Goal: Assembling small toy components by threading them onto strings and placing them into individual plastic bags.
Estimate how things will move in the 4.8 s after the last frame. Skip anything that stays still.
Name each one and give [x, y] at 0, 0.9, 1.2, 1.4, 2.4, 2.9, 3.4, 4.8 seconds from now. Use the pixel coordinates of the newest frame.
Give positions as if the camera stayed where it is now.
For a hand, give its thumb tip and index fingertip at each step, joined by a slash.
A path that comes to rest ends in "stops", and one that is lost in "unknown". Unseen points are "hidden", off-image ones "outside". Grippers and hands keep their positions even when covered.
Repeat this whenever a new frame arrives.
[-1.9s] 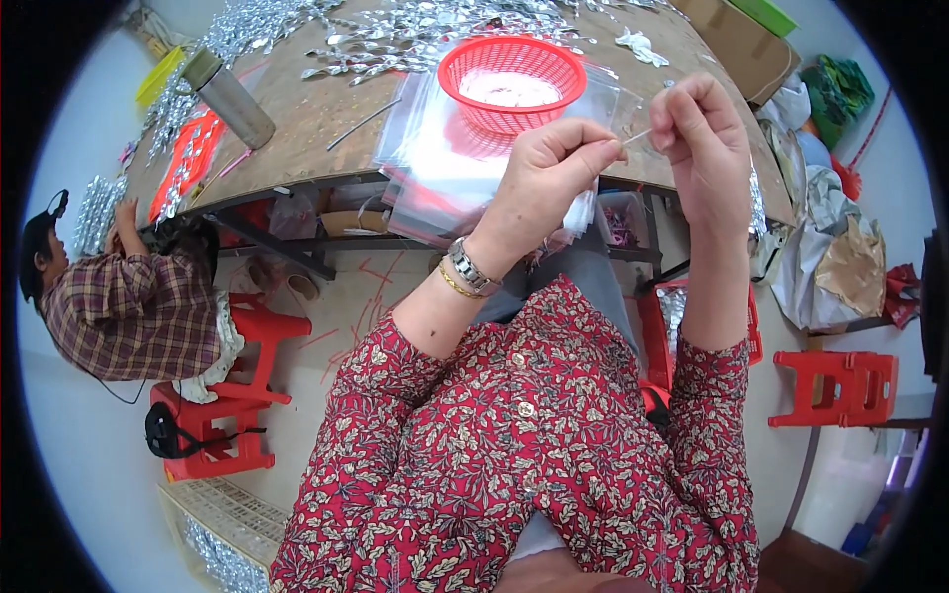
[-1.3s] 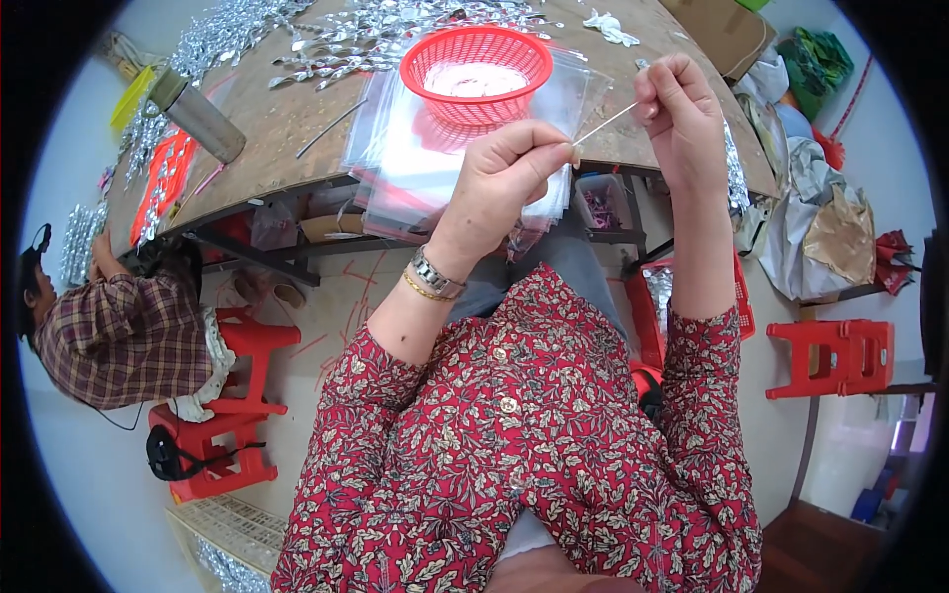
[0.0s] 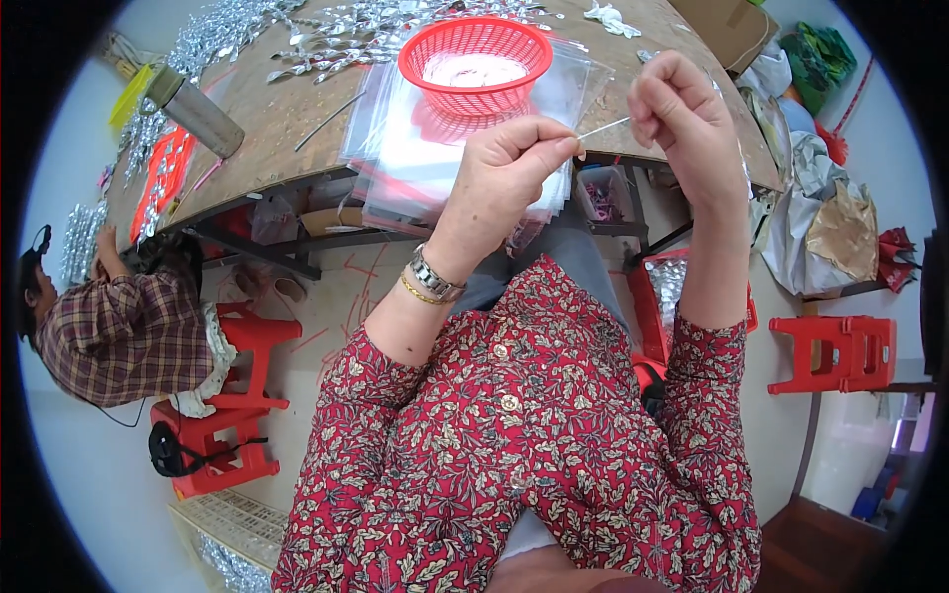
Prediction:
twisted silver strip: [517, 237] [511, 239] [513, 241] [515, 241] [545, 232] [548, 195] [600, 163] [724, 154]
thin white string: [603, 127] [592, 128] [586, 136] [581, 137] [591, 143] hidden hidden hidden
left hand: [567, 144]/[578, 148] [553, 148]/[566, 154] [560, 147]/[570, 153] [565, 149]/[576, 154] [573, 184]/[583, 190] [455, 65]/[485, 76] [473, 50]/[518, 46] [579, 206]/[587, 216]
right hand: [648, 79]/[643, 84] [635, 113]/[640, 113] [610, 130]/[608, 133] [602, 134]/[594, 128] [620, 132]/[620, 131] [569, 194]/[561, 179] [624, 198]/[622, 191] [727, 116]/[729, 117]

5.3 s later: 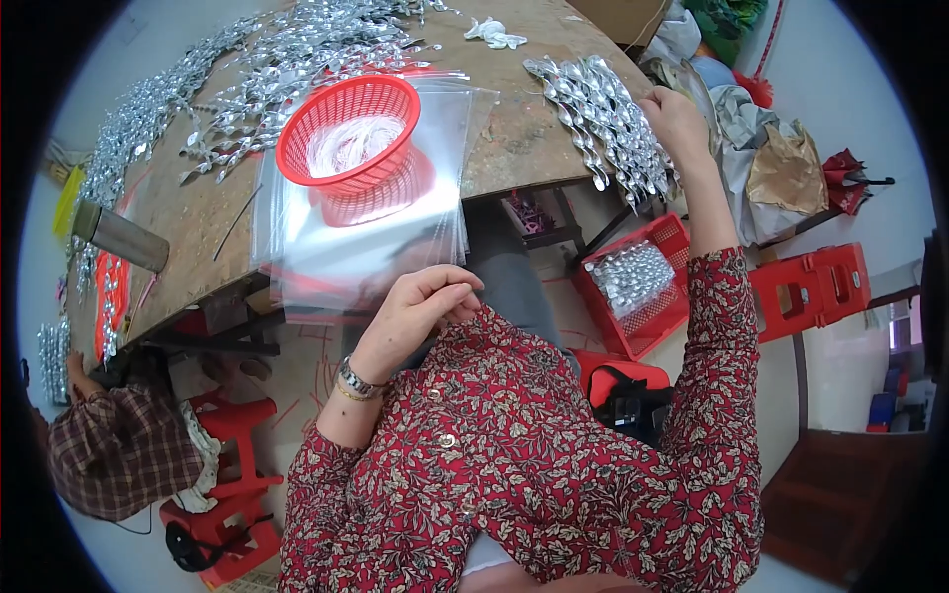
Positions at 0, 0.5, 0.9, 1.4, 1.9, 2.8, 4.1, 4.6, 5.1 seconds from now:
twisted silver strip: hidden hidden hidden hidden hidden [239, 155] [238, 171] [232, 162] [416, 215]
twisted silver strip: hidden hidden hidden hidden hidden hidden [270, 172] [256, 212] [256, 212]
left hand: [461, 286]/[475, 288] [431, 305]/[447, 302] [388, 300]/[405, 295] [327, 294]/[344, 284] [263, 257]/[271, 244] [223, 151]/[205, 164] [235, 236]/[237, 235] [218, 247]/[225, 244] [326, 292]/[339, 291]
right hand: [643, 102]/[652, 102] [539, 268]/[537, 256] [501, 338]/[499, 323] [499, 340]/[499, 331] [498, 329]/[495, 318] [495, 304]/[490, 302] [480, 316]/[477, 309] [466, 324]/[459, 318] [512, 144]/[486, 123]

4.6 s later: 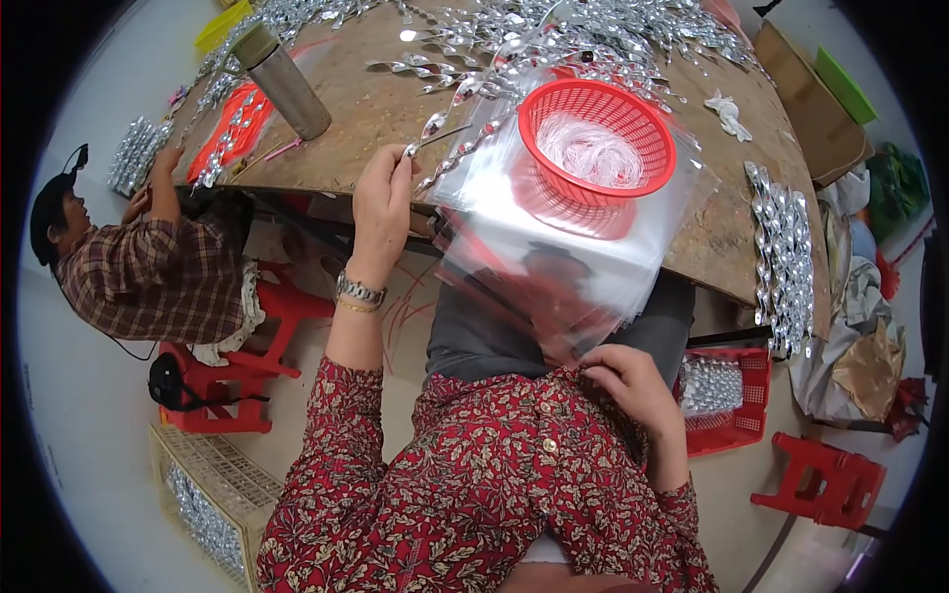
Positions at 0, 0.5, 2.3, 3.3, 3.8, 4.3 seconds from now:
twisted silver strip: [467, 89] [643, 271] [485, 250] [488, 236] [545, 251] [576, 282]
thin white string: hidden hidden hidden [608, 100] [625, 180] [641, 228]
left hand: [407, 161]/[414, 161] [514, 281]/[522, 285] [496, 233]/[517, 235] [513, 197]/[521, 195] [596, 196]/[602, 184] [629, 227]/[628, 235]
right hand: [596, 370]/[592, 360] [747, 267]/[731, 228] [567, 124]/[569, 117] [613, 59]/[609, 69] [656, 135]/[645, 143] [685, 210]/[675, 213]

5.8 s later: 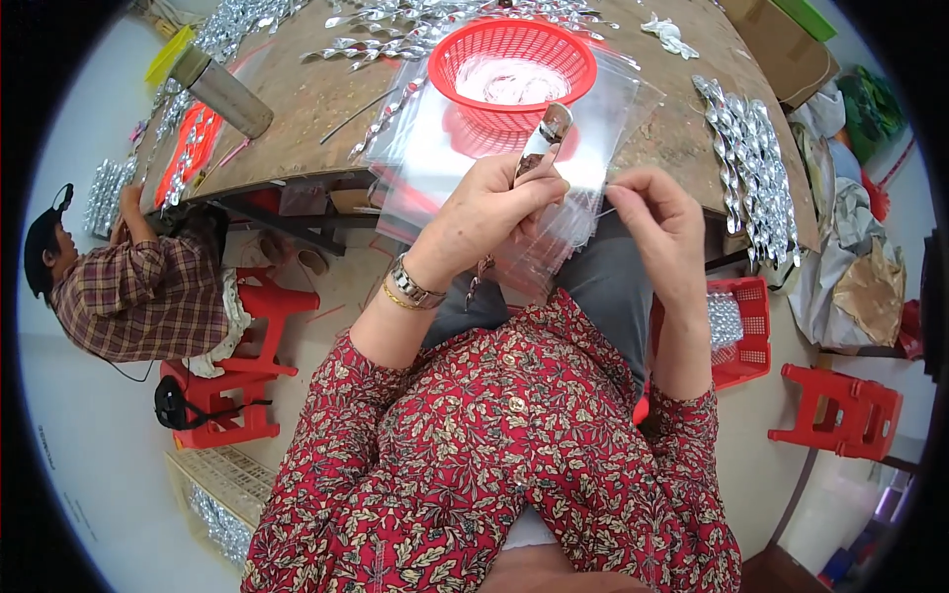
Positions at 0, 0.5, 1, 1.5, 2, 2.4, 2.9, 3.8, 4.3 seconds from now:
twisted silver strip: [519, 200] [520, 203] [539, 210] [540, 218] [543, 222] [546, 224] [546, 227] [550, 232] [550, 220]
thin white string: [593, 197] [610, 189] [605, 193] [603, 194] [601, 201] [601, 204] [597, 207] [590, 216] [592, 221]
left hand: [558, 185]/[557, 203] [520, 148]/[566, 170] [554, 185]/[573, 187] [555, 193]/[571, 194] [558, 198]/[574, 196] [562, 201]/[575, 199] [561, 205]/[574, 204] [564, 212]/[575, 211] [563, 200]/[575, 186]
right hand: [615, 194]/[612, 194] [633, 174]/[627, 175] [627, 177]/[626, 176] [621, 179]/[624, 181] [621, 182]/[624, 181] [618, 191]/[626, 188] [614, 194]/[622, 191] [609, 191]/[611, 188] [611, 191]/[618, 181]

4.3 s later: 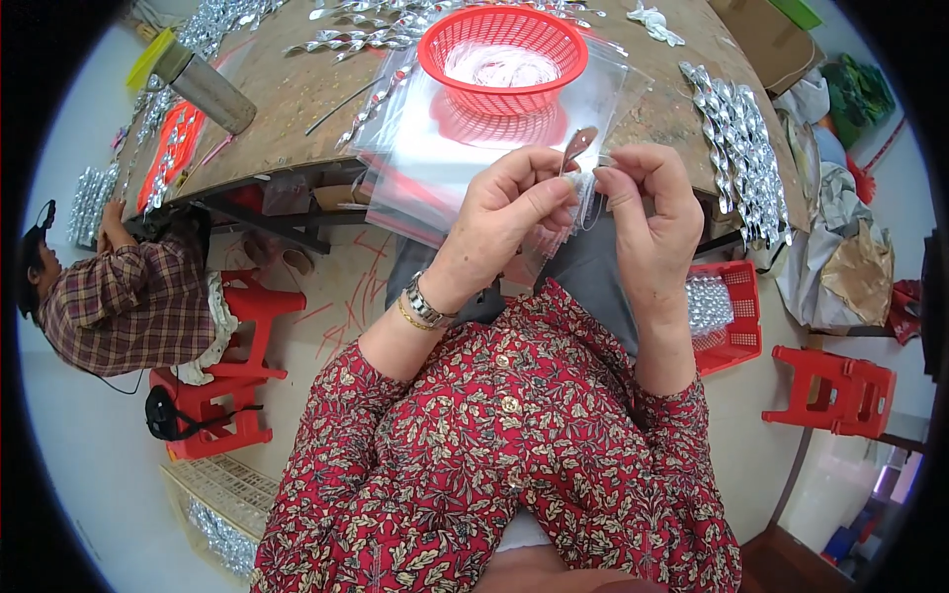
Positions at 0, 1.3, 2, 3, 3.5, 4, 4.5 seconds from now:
twisted silver strip: [549, 200] [520, 183] [523, 183] [547, 168] [551, 173] [567, 182] [565, 179]
thin white string: [592, 200] [577, 158] [596, 151] [593, 152] [597, 156] [600, 164] [609, 173]
left hand: [562, 179]/[572, 167] [555, 136]/[555, 141] [534, 120]/[565, 133] [561, 147]/[577, 150] [566, 152]/[583, 156] [581, 166]/[594, 167] [583, 165]/[594, 162]
right hand: [610, 170]/[616, 159] [584, 168]/[587, 162] [607, 138]/[607, 138] [602, 131]/[604, 130] [605, 134]/[607, 135] [611, 134]/[612, 134] [622, 139]/[623, 139]

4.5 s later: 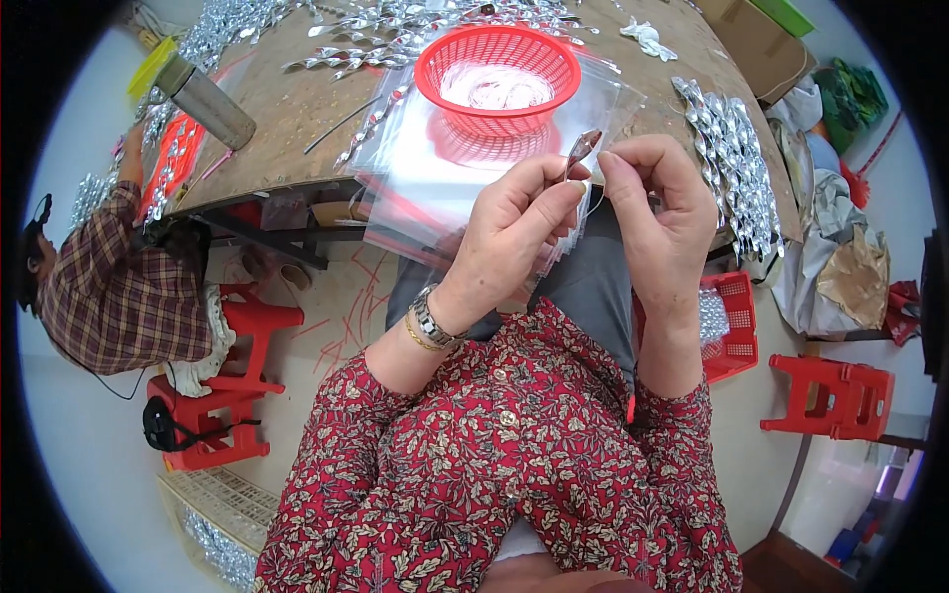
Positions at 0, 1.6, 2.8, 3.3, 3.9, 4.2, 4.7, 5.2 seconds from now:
twisted silver strip: [555, 202] [555, 216] [569, 236] [568, 246] [552, 246] [545, 245] [526, 239] [505, 251]
thin white string: [598, 196] [599, 209] [597, 214] [608, 190] [586, 194] [562, 222] [542, 209] [531, 226]
left hand: [572, 187]/[583, 184] [569, 200]/[581, 198] [587, 233]/[594, 225] [577, 192]/[591, 180] [568, 199]/[577, 194] [555, 212]/[559, 213] [476, 147]/[489, 151] [398, 125]/[421, 130]
right hand: [610, 162]/[611, 161] [610, 183]/[612, 180] [617, 190]/[619, 172] [634, 190]/[631, 186] [599, 204]/[598, 199] [577, 227]/[574, 219] [600, 223]/[585, 202] [651, 256]/[636, 240]

